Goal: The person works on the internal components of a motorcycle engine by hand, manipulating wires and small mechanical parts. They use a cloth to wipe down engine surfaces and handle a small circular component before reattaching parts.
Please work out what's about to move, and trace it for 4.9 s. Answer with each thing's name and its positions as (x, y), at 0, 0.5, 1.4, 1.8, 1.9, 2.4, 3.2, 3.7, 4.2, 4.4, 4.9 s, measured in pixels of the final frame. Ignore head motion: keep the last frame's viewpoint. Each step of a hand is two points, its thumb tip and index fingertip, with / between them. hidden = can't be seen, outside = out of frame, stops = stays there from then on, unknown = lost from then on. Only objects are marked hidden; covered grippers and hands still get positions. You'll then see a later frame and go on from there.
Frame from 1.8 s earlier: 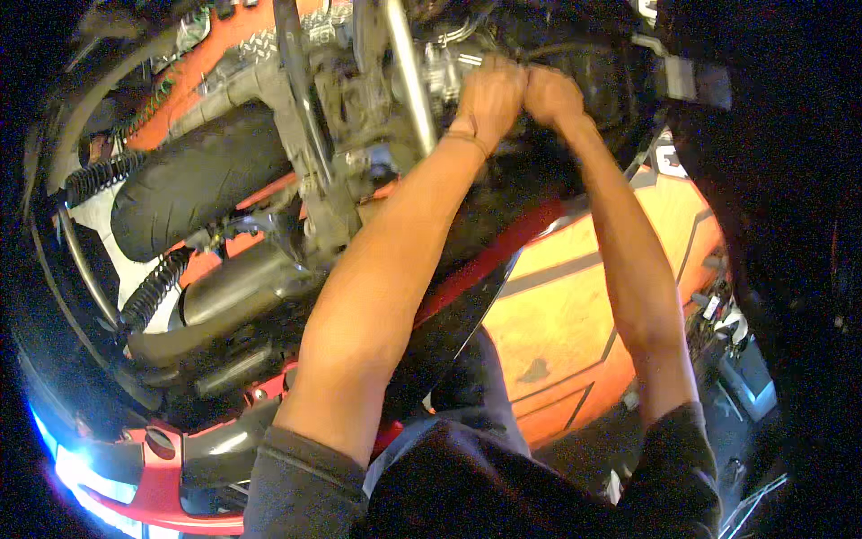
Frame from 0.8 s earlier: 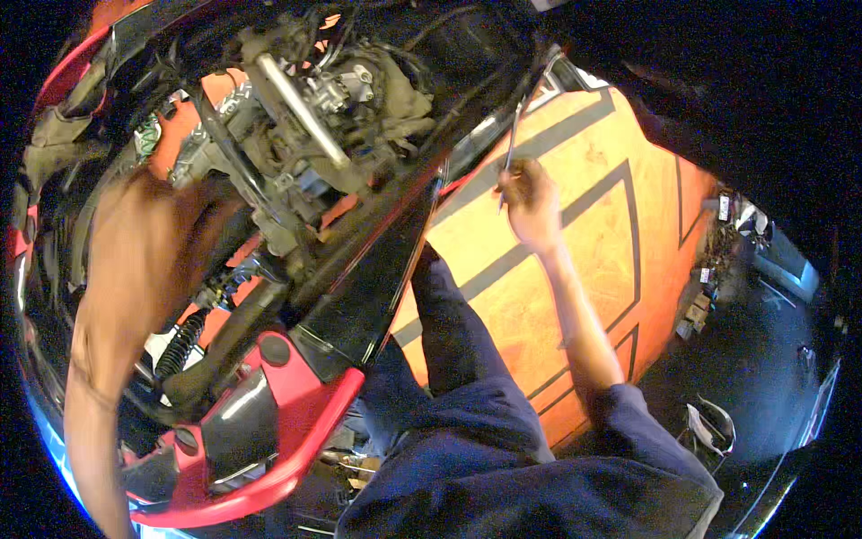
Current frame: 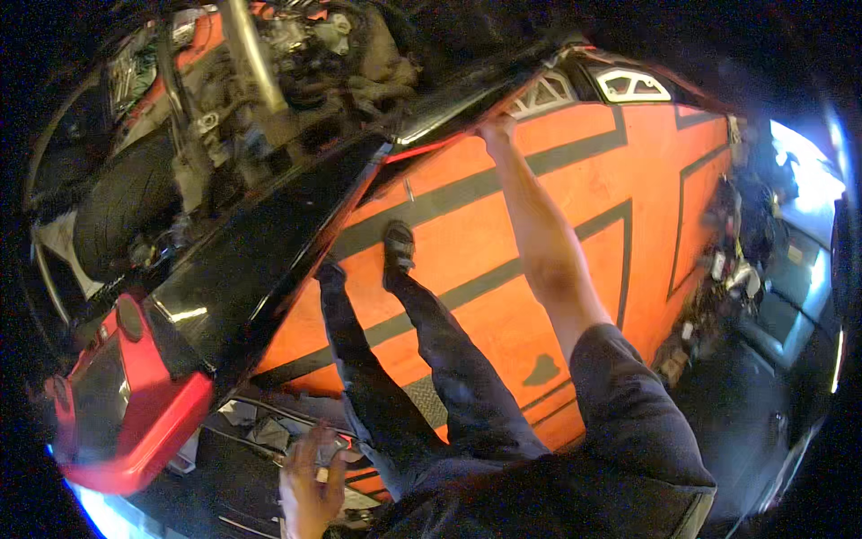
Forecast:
dirty beige cloth: hidden hidden hidden outside outside outside (388, 10) (401, 11) (394, 7) (385, 1) (387, 3)
black fuel injector with metal tip: hidden hidden hidden (369, 7) (368, 7) (383, 12) (414, 24) (425, 13) (416, 7) stops
left hand: (338, 462)/(323, 433) (235, 531)/(196, 500) unknown
right hand: (469, 111)/(469, 113) (481, 163)/(479, 162) (414, 36)/(435, 24) (351, 11)/(382, 6) (357, 10)/(378, 4) (391, 6)/(399, 15) (396, 23)/(404, 27) (402, 16)/(405, 19) (400, 11)/(393, 17) (401, 8)/(402, 14) (401, 10)/(407, 13)

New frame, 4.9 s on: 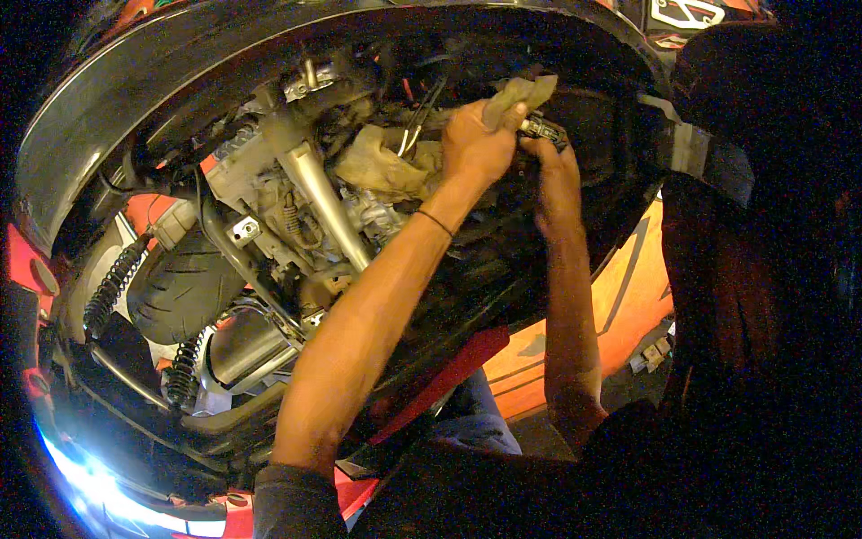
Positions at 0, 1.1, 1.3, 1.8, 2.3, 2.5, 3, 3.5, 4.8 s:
dirty beige cloth: (506, 102) (499, 96) (487, 98) (514, 110) (480, 91) (500, 118) (476, 110) (496, 121) (156, 270)
black fuel injector with metal tip: (545, 129) (540, 135) (537, 133) (539, 144) (533, 152) (540, 149) (528, 151) (515, 166) (483, 137)
left hand: (522, 111)/(509, 117) (519, 109)/(510, 114) (509, 111)/(498, 114) (518, 119)/(504, 114) (486, 98)/(479, 100) (509, 132)/(494, 118) (493, 120)/(477, 111) (508, 127)/(501, 110) (158, 277)/(148, 273)
right hand: (526, 137)/(528, 123) (520, 141)/(523, 125) (521, 141)/(523, 126) (522, 146)/(524, 131) (521, 157)/(527, 137) (524, 152)/(527, 135) (519, 156)/(527, 138) (494, 173)/(518, 142) (469, 157)/(500, 109)

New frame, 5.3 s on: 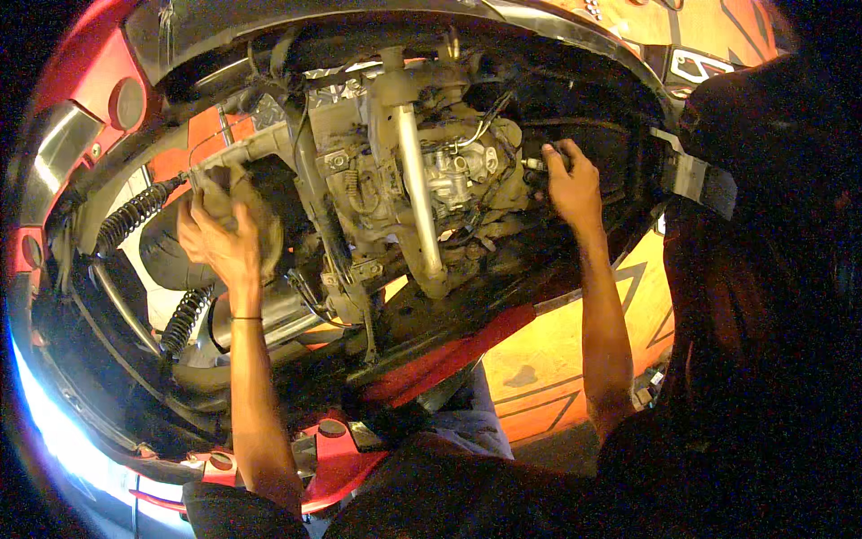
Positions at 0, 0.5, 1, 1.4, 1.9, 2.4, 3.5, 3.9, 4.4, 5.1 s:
dirty beige cloth: (240, 209) (284, 194) (284, 194) (284, 194) (284, 194) (284, 194) (284, 194) (284, 194) hidden hidden
black fuel injector with metal tip: (547, 163) (534, 168) (518, 172) (510, 177) (514, 175) (522, 172) (517, 194) (518, 190) (529, 166) (524, 162)
left hand: (238, 203)/(203, 186) (534, 199)/(521, 185) (528, 196)/(524, 187) (526, 194)/(523, 185) (521, 195)/(521, 192) (526, 196)/(530, 191) (513, 198)/(524, 196) (519, 194)/(525, 185) (537, 170)/(514, 168) (533, 165)/(518, 164)
right hand: (546, 148)/(556, 148) (539, 152)/(547, 158) (519, 151)/(534, 159) (503, 164)/(518, 169) (503, 178)/(526, 172) (501, 179)/(515, 175) (505, 189)/(525, 182) (495, 182)/(520, 173) (513, 156)/(538, 143) (513, 161)/(522, 151)

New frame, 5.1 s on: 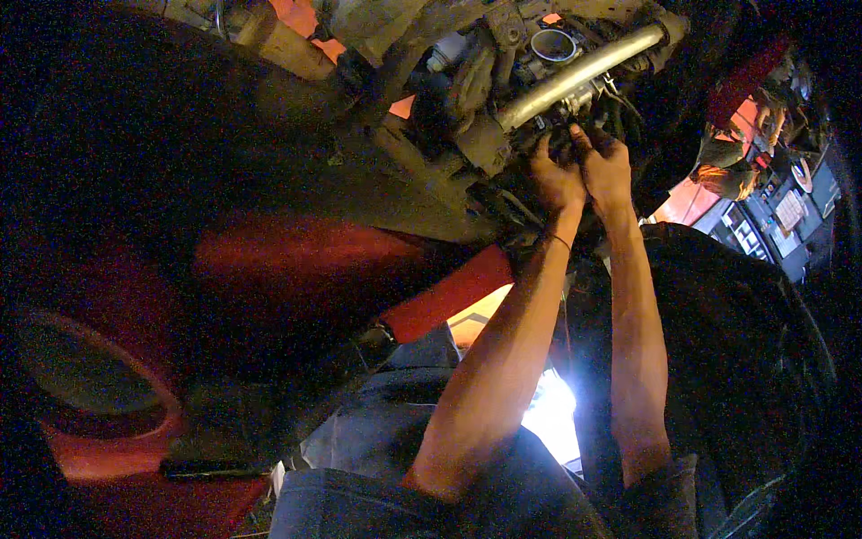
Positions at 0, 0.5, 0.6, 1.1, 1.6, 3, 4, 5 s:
black fuel injector with metal tip: (567, 137) (580, 131) (578, 130) (577, 132) (552, 169) (556, 157) (556, 129) hidden
left hand: (569, 147)/(553, 132) (576, 128)/(576, 116) (577, 125)/(577, 114) (575, 129)/(575, 116) (547, 175)/(546, 157) (564, 157)/(544, 145) (557, 136)/(549, 131) (526, 123)/(511, 116)
right hand: (572, 129)/(574, 130) (584, 119)/(596, 130) (587, 116)/(597, 124) (588, 131)/(595, 132) (556, 166)/(561, 163) (564, 149)/(564, 145) (566, 123)/(565, 123) (444, 205)/(443, 203)

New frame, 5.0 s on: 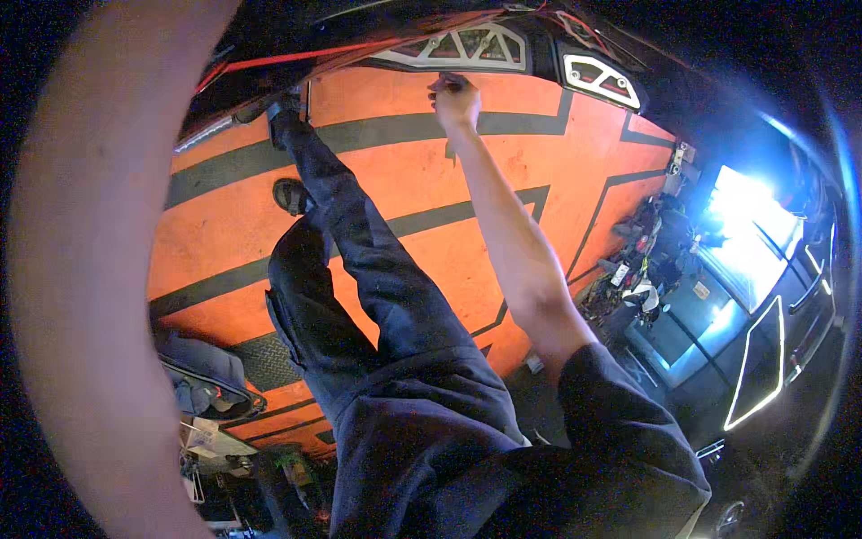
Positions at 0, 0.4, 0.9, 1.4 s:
right hand: (431, 81)/(431, 81) (382, 53)/(400, 51) (451, 28)/(455, 25) outside

